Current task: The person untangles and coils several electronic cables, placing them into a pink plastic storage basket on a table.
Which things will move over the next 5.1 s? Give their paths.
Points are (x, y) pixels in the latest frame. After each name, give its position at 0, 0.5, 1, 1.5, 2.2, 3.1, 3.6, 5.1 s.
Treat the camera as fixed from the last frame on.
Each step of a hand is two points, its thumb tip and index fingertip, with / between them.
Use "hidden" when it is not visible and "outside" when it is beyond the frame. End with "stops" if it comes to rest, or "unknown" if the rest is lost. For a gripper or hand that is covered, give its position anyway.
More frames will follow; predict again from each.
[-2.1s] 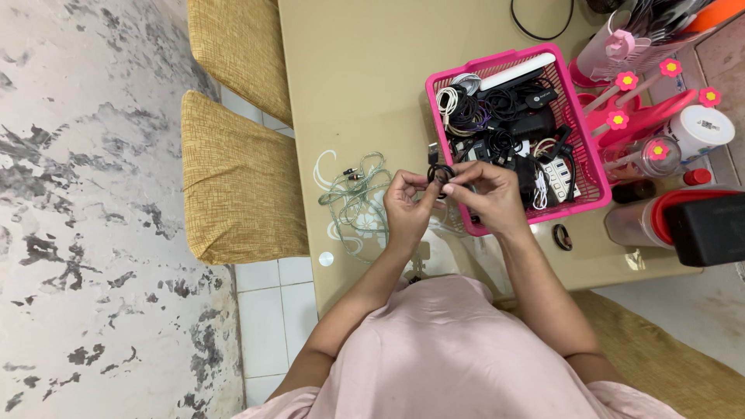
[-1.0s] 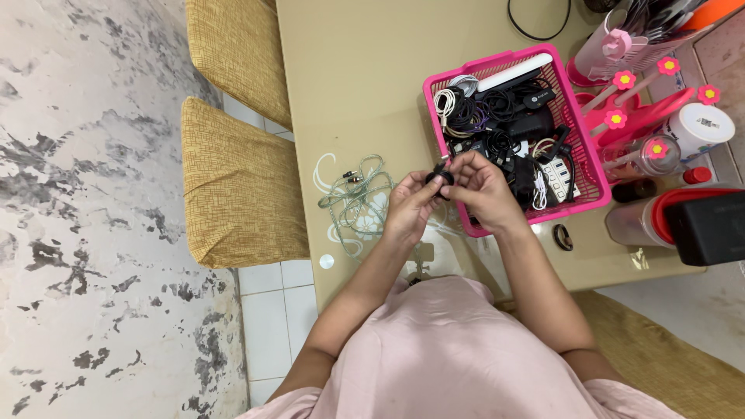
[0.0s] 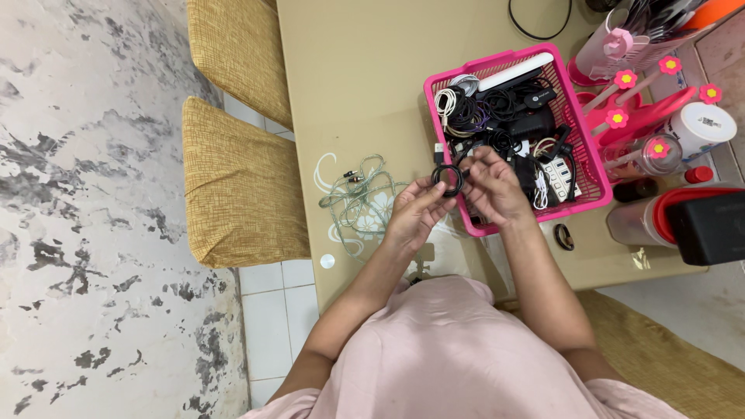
black coiled USB cable: (447, 179) (444, 184) (445, 182) (446, 176) (453, 159) (472, 109) hidden hidden
translucent green cable: (359, 205) (359, 205) (359, 205) (359, 205) (359, 205) (359, 205) (369, 213) (350, 219)
left hand: (439, 186)/(438, 181) (441, 183)/(443, 182) (440, 180)/(443, 177) (444, 184)/(442, 178) (447, 174)/(442, 162) (421, 176)/(422, 174) (354, 175)/(356, 173) (315, 156)/(328, 171)
right hand: (474, 170)/(475, 156) (471, 159)/(475, 155) (467, 174)/(475, 154) (469, 160)/(479, 145) (466, 162)/(470, 156) (490, 101)/(493, 97) (447, 124)/(454, 100) (389, 177)/(378, 168)

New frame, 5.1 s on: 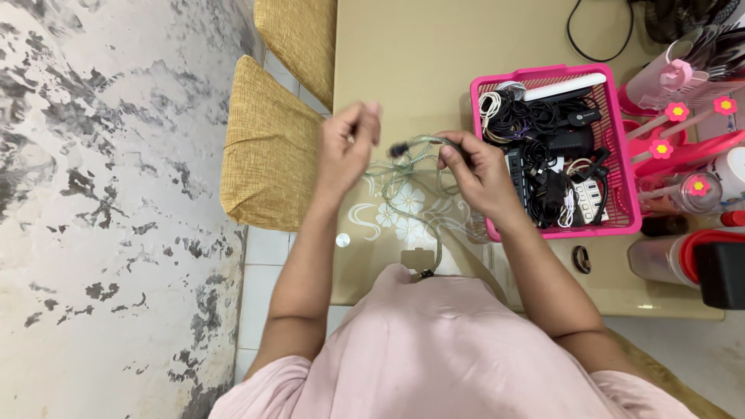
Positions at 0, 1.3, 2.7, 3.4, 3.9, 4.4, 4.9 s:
translucent green cable: (410, 172) (401, 170) (386, 142) (428, 187) (402, 178) (393, 164) (384, 153)
left hand: (381, 114)/(386, 133) (346, 109)/(362, 134) (298, 43)/(316, 50) (391, 147)/(396, 160) (367, 148)/(375, 168) (325, 128)/(343, 147) (330, 133)/(352, 143)
right hand: (442, 150)/(433, 140) (427, 165)/(420, 139) (390, 107)/(375, 123) (433, 101)/(439, 98) (422, 118)/(420, 146) (416, 132)/(413, 158) (409, 125)/(402, 144)

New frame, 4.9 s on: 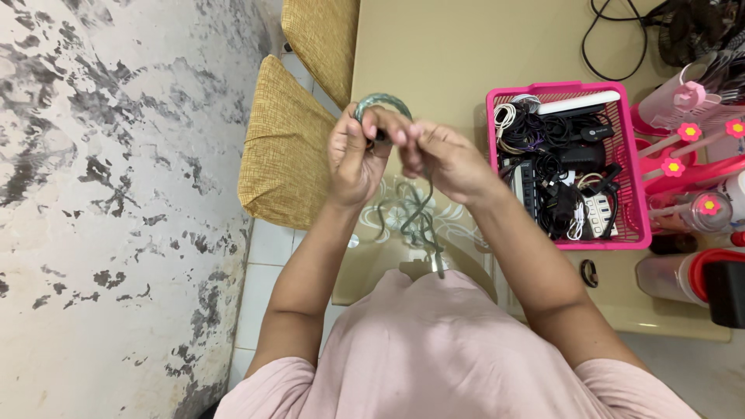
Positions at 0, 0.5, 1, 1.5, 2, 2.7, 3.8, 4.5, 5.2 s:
translucent green cable: (398, 145) (397, 125) (396, 110) (412, 122) (425, 129) (409, 177) (368, 103) (391, 108) (419, 151)
left hand: (348, 122)/(368, 134) (383, 130)/(399, 126) (417, 123)/(404, 109) (416, 145)/(407, 130) (396, 142)/(389, 153) (371, 158)/(373, 181) (368, 104)/(373, 101) (409, 119)/(401, 99) (411, 151)/(404, 159)
right hand: (423, 123)/(414, 141) (412, 120)/(405, 125) (416, 139)/(402, 162) (450, 114)/(441, 155) (447, 124)/(449, 115) (433, 130)/(429, 129) (400, 164)/(390, 149) (414, 145)/(413, 136) (438, 119)/(440, 123)

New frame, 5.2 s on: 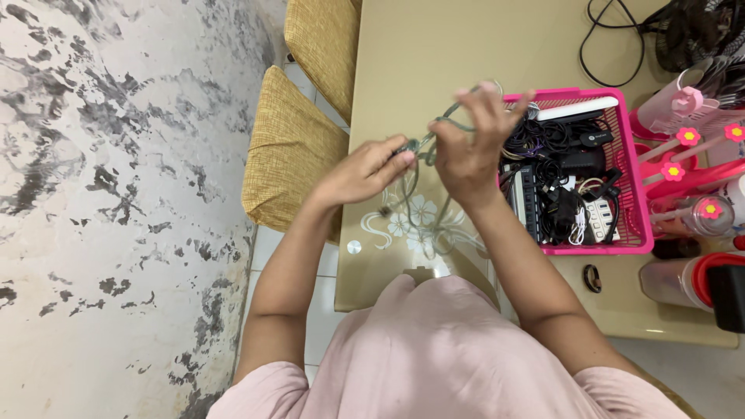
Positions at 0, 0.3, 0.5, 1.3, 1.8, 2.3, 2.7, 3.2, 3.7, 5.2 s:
translucent green cable: (419, 154) (414, 154) (409, 142) (406, 148) (406, 142) (412, 161) (398, 125) (395, 121) (422, 145) (394, 103)
left hand: (411, 154)/(404, 162) (391, 143)/(396, 163) (380, 127)/(390, 143) (380, 131)/(382, 147) (390, 142)/(392, 159) (384, 140)/(391, 162) (349, 109)/(369, 125) (395, 138)/(405, 134) (431, 170)/(432, 139) (408, 105)/(395, 115)
right hand: (437, 122)/(439, 125) (431, 124)/(475, 100) (428, 134)/(447, 106) (467, 85)/(490, 63) (440, 120)/(437, 113) (443, 151)/(441, 171) (410, 165)/(411, 135) (423, 142)/(418, 136) (419, 191)/(407, 174) (401, 161)/(415, 137)

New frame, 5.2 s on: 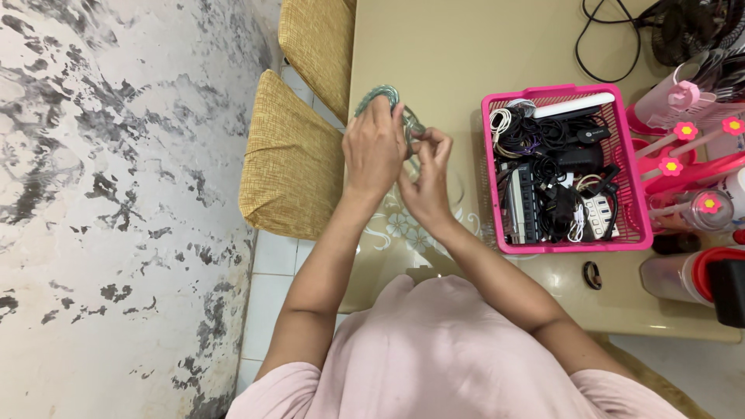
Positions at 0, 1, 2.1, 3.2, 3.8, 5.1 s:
translucent green cable: (387, 105) (405, 131) (413, 159) (432, 162) (387, 105) (393, 161)
left hand: (401, 106)/(388, 116) (395, 111)/(400, 127) (406, 138)/(413, 161) (419, 155)/(422, 176) (351, 93)/(382, 106) (387, 117)/(374, 134)
right hand: (397, 162)/(409, 138) (409, 184)/(419, 156) (430, 144)/(431, 134) (474, 117)/(477, 149) (408, 168)/(405, 155) (530, 103)/(522, 106)

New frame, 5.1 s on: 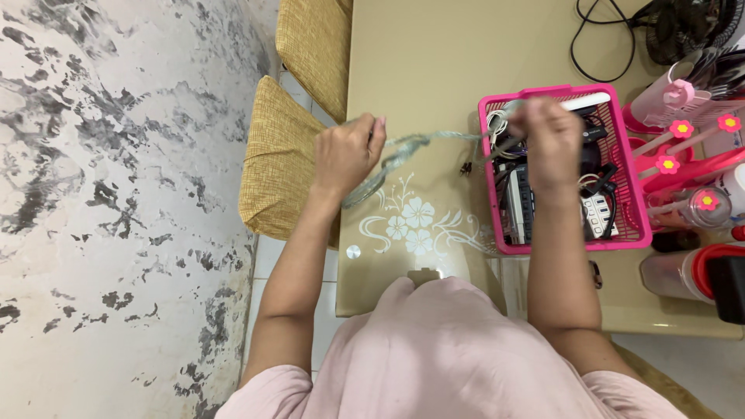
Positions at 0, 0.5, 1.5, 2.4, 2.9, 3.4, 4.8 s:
translucent green cable: (390, 163) (395, 146) (425, 171) (431, 176) (423, 196) (429, 176) (408, 177)
left hand: (383, 120)/(371, 137) (383, 116)/(372, 133) (417, 154)/(418, 184) (423, 171)/(430, 191) (421, 158)/(422, 196) (433, 149)/(424, 175) (413, 188)/(386, 193)
right hand: (524, 103)/(517, 107) (399, 175)/(406, 150) (447, 157)/(533, 66) (454, 150)/(460, 169) (461, 163)/(455, 156) (451, 184)/(453, 194) (451, 178)/(448, 166)

